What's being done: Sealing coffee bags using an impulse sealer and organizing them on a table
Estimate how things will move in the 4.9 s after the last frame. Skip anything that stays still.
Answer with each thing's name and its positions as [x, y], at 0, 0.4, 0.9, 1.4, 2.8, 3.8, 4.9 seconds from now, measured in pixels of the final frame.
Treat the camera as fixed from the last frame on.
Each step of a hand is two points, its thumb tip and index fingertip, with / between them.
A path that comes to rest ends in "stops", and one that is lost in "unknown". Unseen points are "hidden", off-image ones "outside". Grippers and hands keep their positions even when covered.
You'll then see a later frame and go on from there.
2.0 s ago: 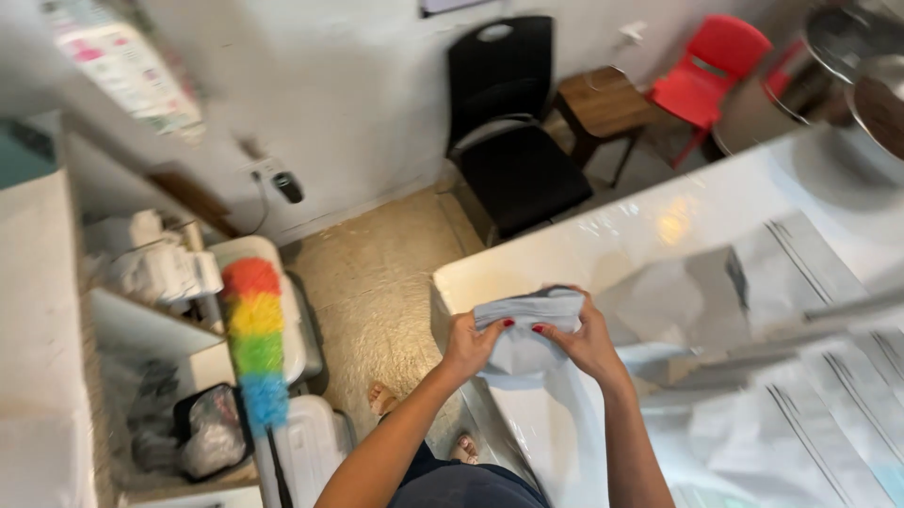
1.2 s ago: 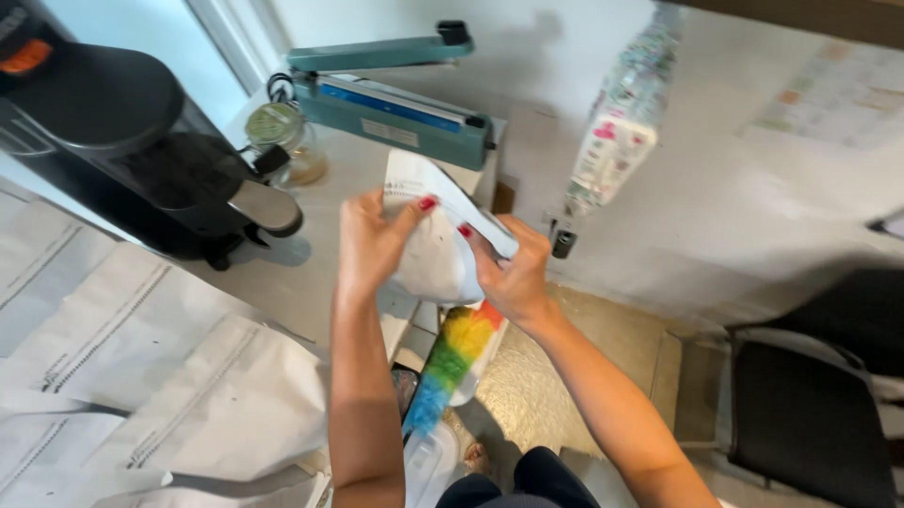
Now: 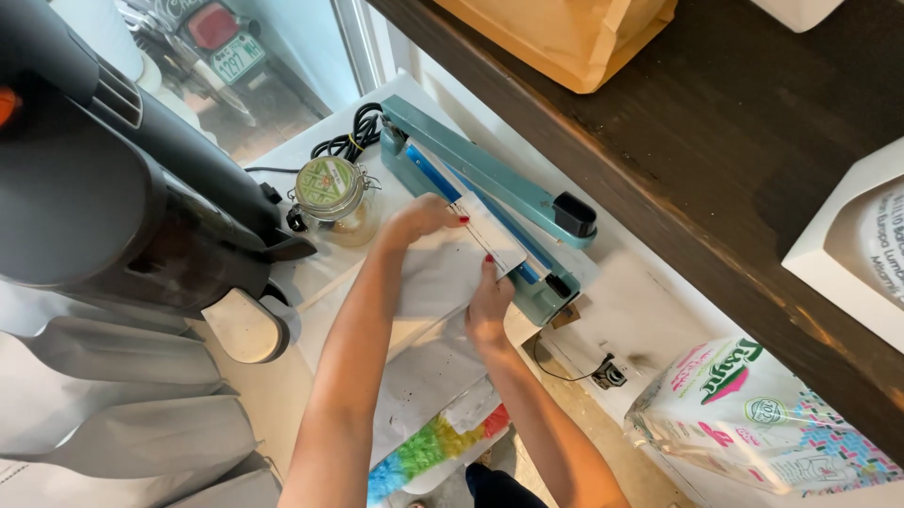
left hand: [471, 223]/[453, 216] [464, 222]/[451, 210] [461, 220]/[448, 208] [459, 217]/[447, 207] [473, 231]/[462, 209] [468, 228]/[453, 208] [393, 295]/[281, 231]
right hand: [483, 251]/[472, 257] [482, 246]/[471, 253] [483, 250]/[474, 263] [625, 205]/[629, 197] [505, 251]/[532, 216] [506, 236]/[528, 202] [460, 279]/[464, 307]

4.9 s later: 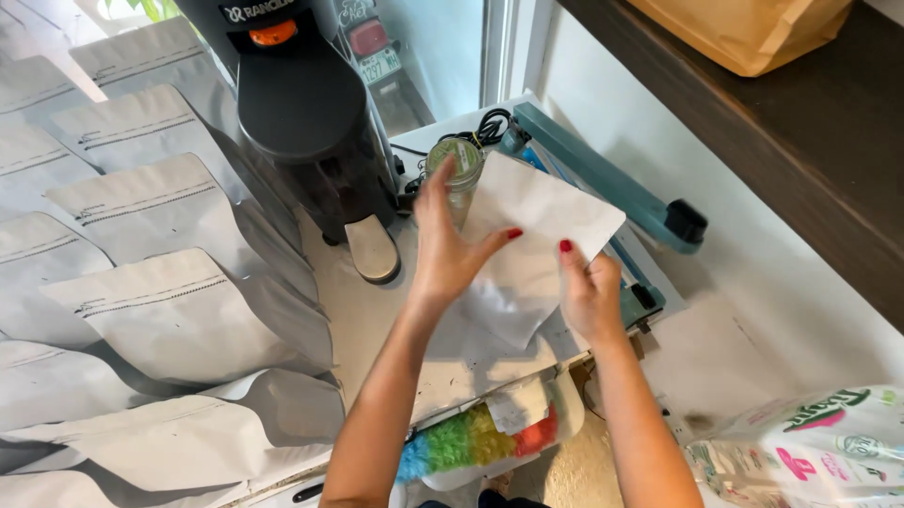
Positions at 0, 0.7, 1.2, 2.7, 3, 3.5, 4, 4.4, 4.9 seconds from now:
white coffee bag: [534, 247] [522, 261] [540, 258] [540, 273] [543, 277] [544, 272] [542, 275] [543, 272] [531, 269]
teal impulse sealer: [600, 205] [600, 205] [600, 205] [578, 207] [574, 208] [574, 205] [579, 209] [590, 195] [594, 208]
left hand: [520, 229]/[448, 156] [513, 209]/[513, 215] [561, 213]/[550, 216] [570, 232]/[557, 231] [576, 248]/[562, 233] [576, 248]/[562, 233] [579, 247]/[565, 229] [573, 240]/[560, 225] [543, 227]/[526, 218]
right hand: [563, 250]/[558, 279] [587, 251]/[567, 259] [578, 249]/[570, 252] [600, 252]/[632, 226] [597, 256]/[628, 227] [596, 250]/[625, 222] [603, 257]/[628, 227] [635, 204]/[644, 193] [693, 222]/[710, 201]

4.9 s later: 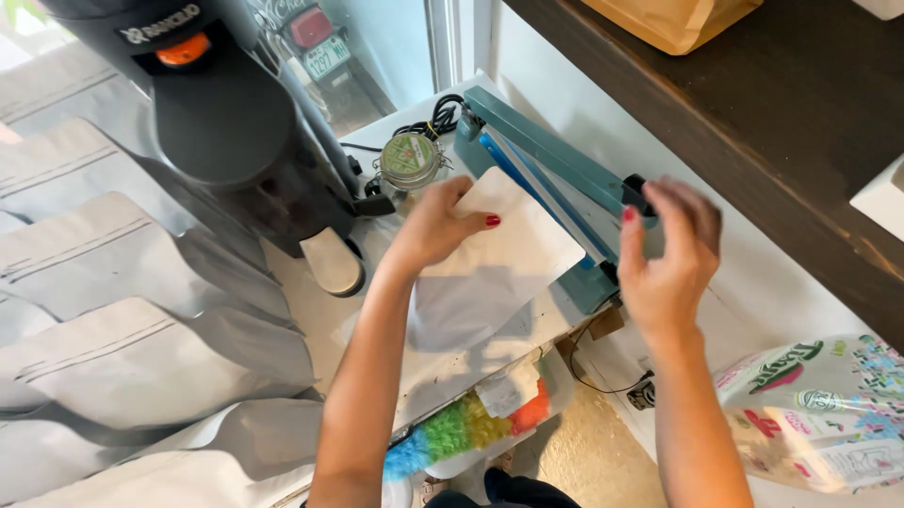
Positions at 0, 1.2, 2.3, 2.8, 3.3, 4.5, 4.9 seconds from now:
white coffee bag: [487, 265] [410, 344] [433, 353] [449, 348] [449, 417] outside outside
left hand: [494, 222]/[477, 213] [410, 269]/[399, 241] [485, 394]/[481, 405] [448, 361]/[434, 330] [468, 470]/[398, 378] outside outside
right hand: [632, 207]/[645, 184] [506, 257]/[504, 246] [533, 338]/[512, 324] [413, 370]/[452, 329] [484, 411]/[490, 402] outside outside

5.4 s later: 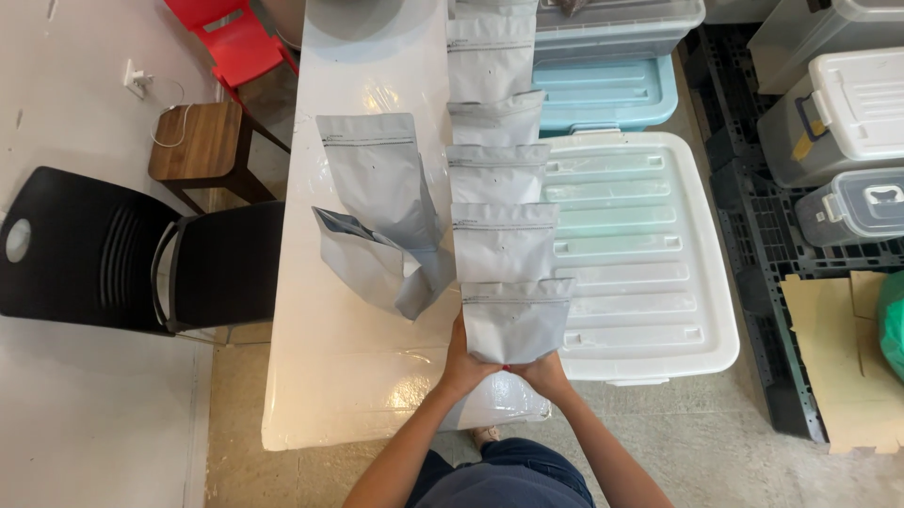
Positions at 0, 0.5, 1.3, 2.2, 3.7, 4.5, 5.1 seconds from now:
white coffee bag: [514, 320] [509, 287] [514, 279] stops
white coffee bag: [373, 264] [373, 264] [376, 261] [304, 382] [294, 383] [407, 373] [401, 373]
white coffee bag: [379, 172] [379, 172] [379, 172] [382, 185] [514, 382] [508, 368] [503, 364]
left hand: [512, 363]/[467, 299] [505, 337]/[460, 274] [438, 318]/[366, 295] [255, 416]/[263, 407] [257, 415]/[252, 405] [393, 392]/[384, 379] [382, 389]/[371, 376]
right hand: [503, 363]/[537, 325] [496, 330]/[531, 311] [391, 254]/[408, 242] [383, 148]/[380, 120] [528, 387]/[539, 371] [504, 404]/[558, 359] [506, 391]/[549, 349]

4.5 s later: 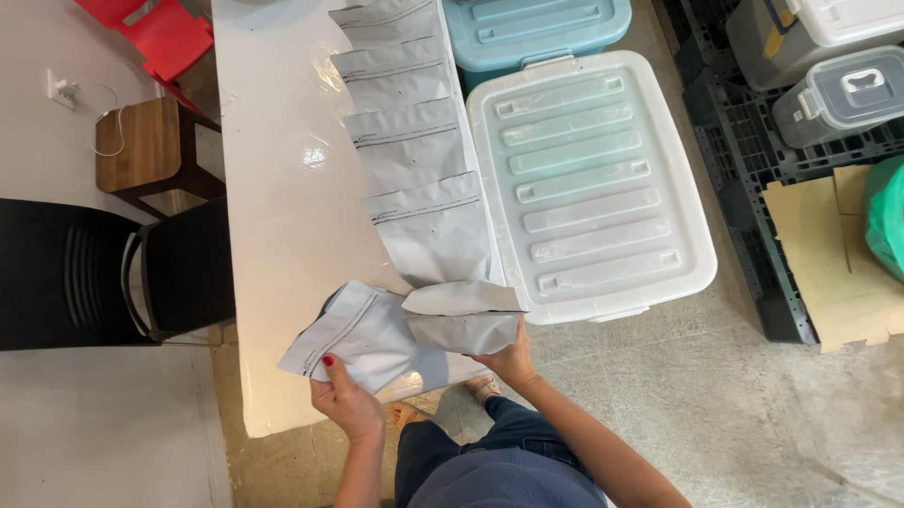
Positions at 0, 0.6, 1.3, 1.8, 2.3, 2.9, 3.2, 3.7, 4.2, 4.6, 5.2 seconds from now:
white coffee bag: [353, 339] [348, 339] [351, 338] [329, 403] outside outside outside outside outside outside outside
white coffee bag: [463, 319] [455, 315] [453, 297] [472, 279] hidden hidden hidden hidden hidden hidden hidden
left hand: [329, 358]/[323, 347] [318, 357]/[309, 346] [315, 360]/[307, 351] [293, 430]/[309, 420] outside outside outside outside outside outside outside
right hand: [464, 354]/[512, 302] [463, 341]/[501, 293] [458, 326]/[497, 276] [423, 404]/[421, 393] outside outside outside outside outside outside outside

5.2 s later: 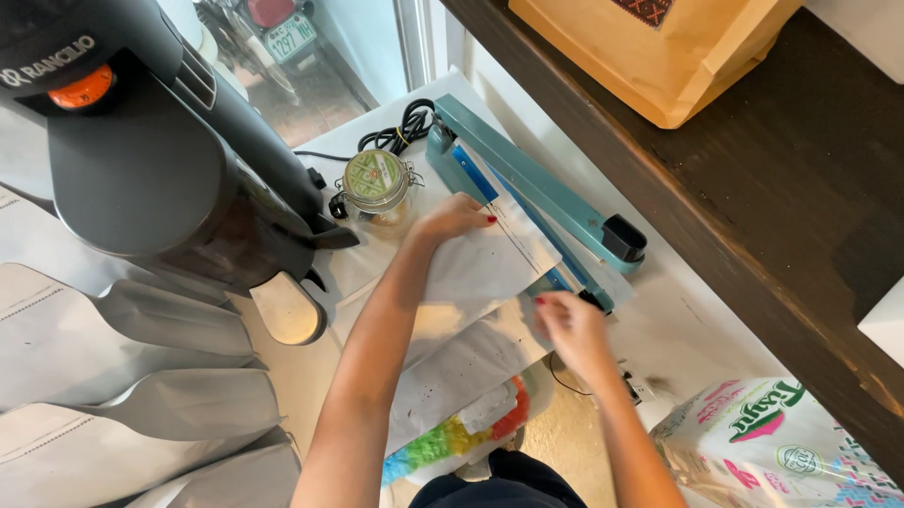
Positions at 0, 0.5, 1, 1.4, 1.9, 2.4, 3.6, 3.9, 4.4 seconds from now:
white coffee bag: [480, 261] [488, 262] [485, 267] [488, 267] [512, 273] [510, 265] [467, 268] [457, 297] [494, 340]
teal impulse sealer: [525, 202] [529, 209] [517, 209] [514, 215] [523, 209] [530, 193] [546, 236] stops
left hand: [494, 223]/[488, 224] [493, 224]/[489, 225] [502, 225]/[493, 224] [510, 226]/[500, 221] [534, 242]/[515, 232] [526, 240]/[521, 220] [461, 218]/[441, 205] [514, 375]/[493, 356] [484, 307]/[472, 307]
right hand: [539, 305]/[539, 303] [619, 210]/[615, 200] [543, 254]/[567, 224] [548, 269]/[572, 229] [553, 269]/[572, 236] [564, 258]/[580, 223] [470, 335]/[492, 296] [456, 375]/[462, 324] [520, 321]/[505, 309]

